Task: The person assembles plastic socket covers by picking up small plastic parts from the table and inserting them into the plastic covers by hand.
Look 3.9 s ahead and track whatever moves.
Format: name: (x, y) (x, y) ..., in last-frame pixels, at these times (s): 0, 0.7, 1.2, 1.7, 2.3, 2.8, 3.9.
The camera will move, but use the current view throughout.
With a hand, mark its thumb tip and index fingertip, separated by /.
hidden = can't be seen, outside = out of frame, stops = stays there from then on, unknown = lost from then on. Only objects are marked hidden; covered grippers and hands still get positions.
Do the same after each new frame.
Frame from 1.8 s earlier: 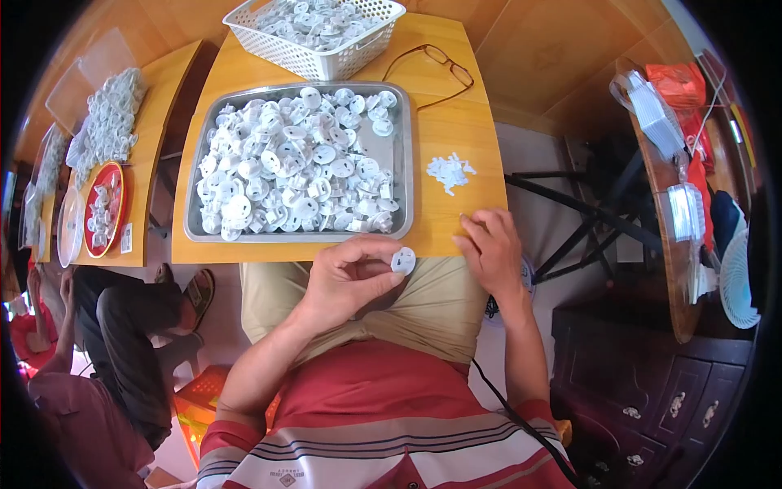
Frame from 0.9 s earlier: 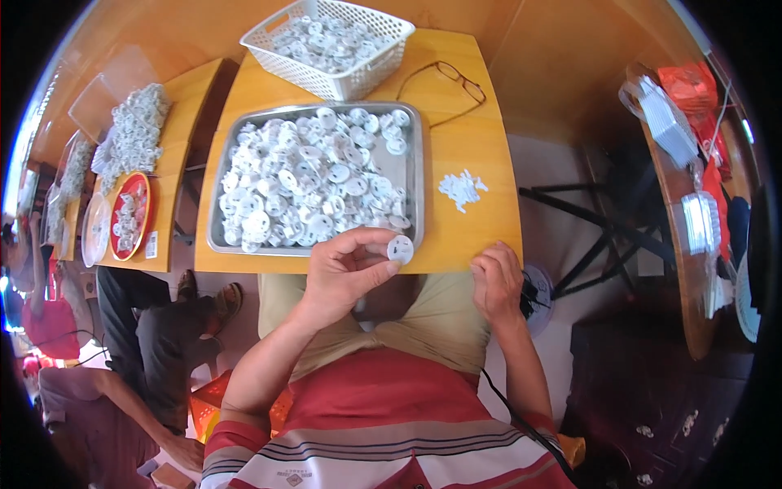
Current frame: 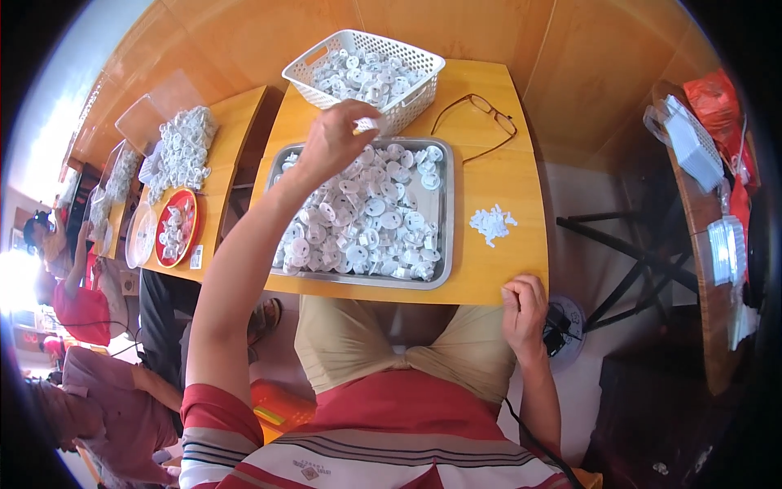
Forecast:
round white plastic socket cover: (430, 180) (430, 189) (430, 208) (415, 250) (430, 283) (431, 287) (437, 297)
left hand: (373, 131)/(375, 115) (420, 189)/(422, 183) (421, 216)/(423, 207) (399, 248)/(416, 233) (415, 281)/(428, 266) (417, 286)/(431, 271) (426, 295)/(442, 282)
right hand: (506, 290)/(511, 288) (506, 290)/(511, 289) (508, 289)/(513, 288) (495, 280)/(499, 279) (440, 286)/(450, 282) (436, 290)/(444, 287) (441, 301)/(447, 292)

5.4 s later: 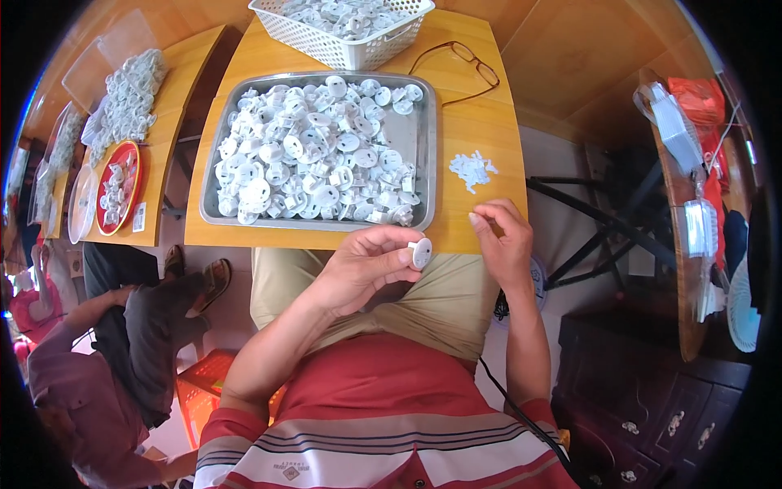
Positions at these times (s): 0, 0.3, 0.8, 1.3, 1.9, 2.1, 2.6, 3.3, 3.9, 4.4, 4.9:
round white plastic socket cover: (420, 253) (422, 256) (415, 256) (415, 260) (416, 252) (417, 250) (406, 173) hidden hidden hidden hidden
tiny white plastic insert: hidden (471, 191) (469, 226) hidden hidden hidden hidden hidden hidden (486, 224) (483, 222)
right hand: (473, 216)/(477, 212) (473, 211)/(478, 195) (470, 242)/(479, 228) (465, 259)/(472, 241) (479, 247)/(480, 241) (480, 240)/(481, 234) (486, 234)/(490, 231) (491, 231)/(496, 230) (485, 228)/(488, 227) stops

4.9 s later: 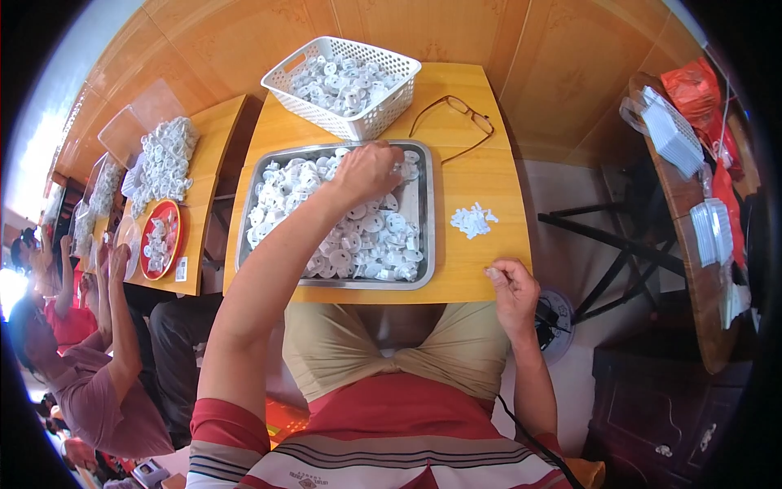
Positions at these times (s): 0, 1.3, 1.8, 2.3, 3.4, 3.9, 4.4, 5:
round white plastic socket cover: (406, 171) (392, 237) (415, 270) (426, 285) hidden (429, 297) stops
tiny white plastic insert: (487, 269) (482, 269) (453, 272) (434, 285) hidden hidden hidden hidden
left hand: (396, 175)/(396, 164) (374, 233)/(395, 217) (395, 261)/(416, 250) (410, 274)/(428, 268) unknown
right hand: (492, 269)/(494, 269) (492, 268)/(491, 268) (458, 272)/(463, 270) (433, 287)/(445, 281) (431, 295)/(437, 289) (437, 300)/(441, 293) (441, 300)/(445, 294) (488, 254)/(492, 250)

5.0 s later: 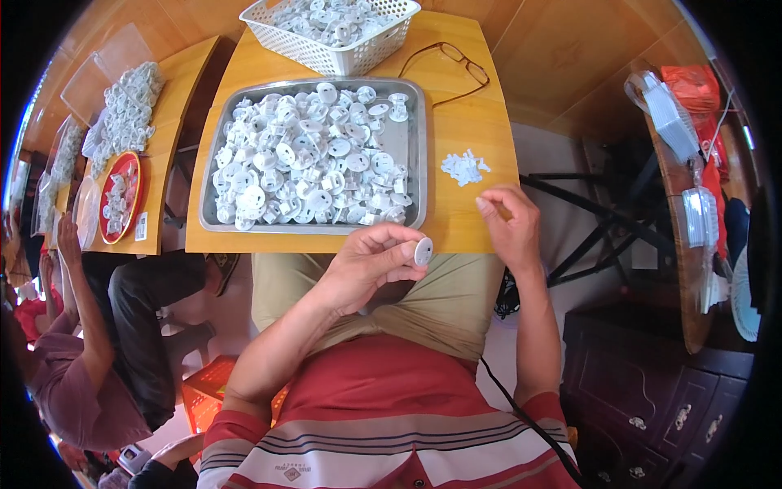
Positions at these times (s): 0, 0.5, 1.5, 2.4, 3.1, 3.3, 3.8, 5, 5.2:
round white plastic socket cover: (423, 252) (423, 261) (423, 268) hidden (424, 286) (421, 288) (413, 291) (415, 275) (419, 270)
tiny white plastic insert: hidden hidden (462, 196) hidden (465, 209) (463, 218) hidden hidden (482, 229)
left hand: (407, 245)/(420, 239) (407, 256)/(418, 247) (409, 264)/(419, 253) unknown
right hand: (480, 203)/(484, 200) (464, 204)/(466, 193) (466, 213)/(472, 197) (472, 215)/(481, 203) (466, 230)/(471, 213) (463, 240)/(469, 222) (460, 256)/(466, 245) (479, 235)/(483, 228) (480, 234)/(486, 228)

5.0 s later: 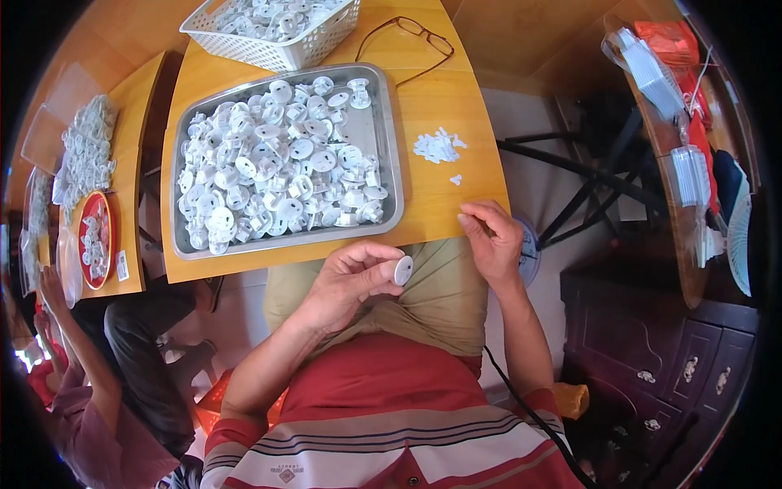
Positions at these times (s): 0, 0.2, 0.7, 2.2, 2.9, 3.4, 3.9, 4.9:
round white plastic socket cover: (402, 270) (405, 264) (413, 256) hidden hidden hidden hidden hidden
round white plastic socket cover: (359, 93) (359, 93) (359, 93) (359, 93) (358, 104) (363, 133) (387, 184) (390, 210)
tiny white plastic insert: hidden (465, 210) (463, 209) (460, 213) (458, 217) (461, 213) (451, 208) (435, 215)
left hand: (387, 267)/(399, 257) (390, 260)/(400, 249) (394, 251)/(407, 240) (305, 47)/(307, 32) (358, 111)/(360, 94) (371, 146)/(364, 128) (384, 204)/(379, 169) (367, 206)/(386, 191)
right hand: (463, 216)/(467, 208) (464, 214)/(469, 208) (467, 213)/(466, 204) (464, 215)/(468, 210) (462, 216)/(467, 211) (466, 213)/(470, 208) (459, 208)/(464, 198) (442, 218)/(449, 203)

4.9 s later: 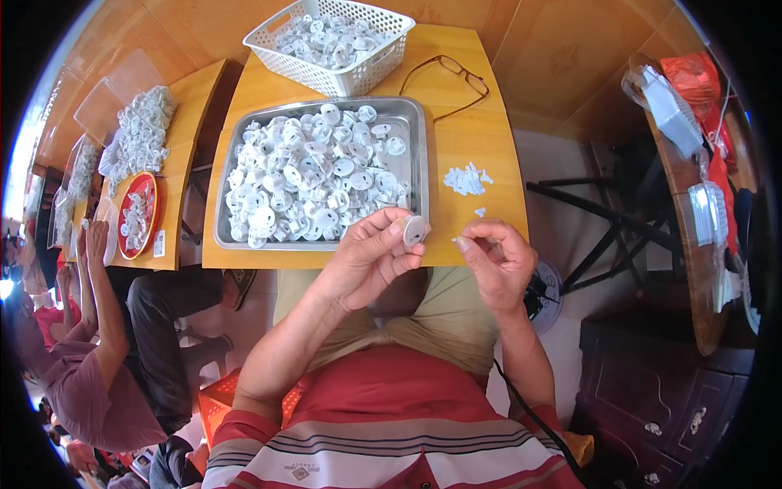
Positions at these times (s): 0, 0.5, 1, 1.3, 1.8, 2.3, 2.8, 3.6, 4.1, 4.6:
round white plastic socket cover: (414, 230) (420, 241) (429, 251) (428, 256) (427, 255) (427, 258) (429, 262) (429, 267) stops
tiny white plastic insert: (455, 240) (446, 245) (442, 245) (441, 249) (438, 258) (434, 270) (434, 275) (439, 273) (436, 280) (435, 284)
left hand: (394, 223)/(412, 213) (399, 231)/(419, 221) (408, 246)/(429, 232) (406, 243)/(433, 244) (407, 238)/(433, 251) (409, 239)/(432, 252) (411, 243)/(434, 257) (414, 249)/(437, 262) stops
right hand: (461, 243)/(469, 230) (453, 249)/(461, 237) (447, 252)/(455, 242) (446, 255)/(454, 246) (442, 260)/(450, 255) (436, 273)/(444, 269) (435, 277)/(444, 273) (441, 275)/(448, 272) (439, 280)/(447, 278) (438, 283)/(446, 283)

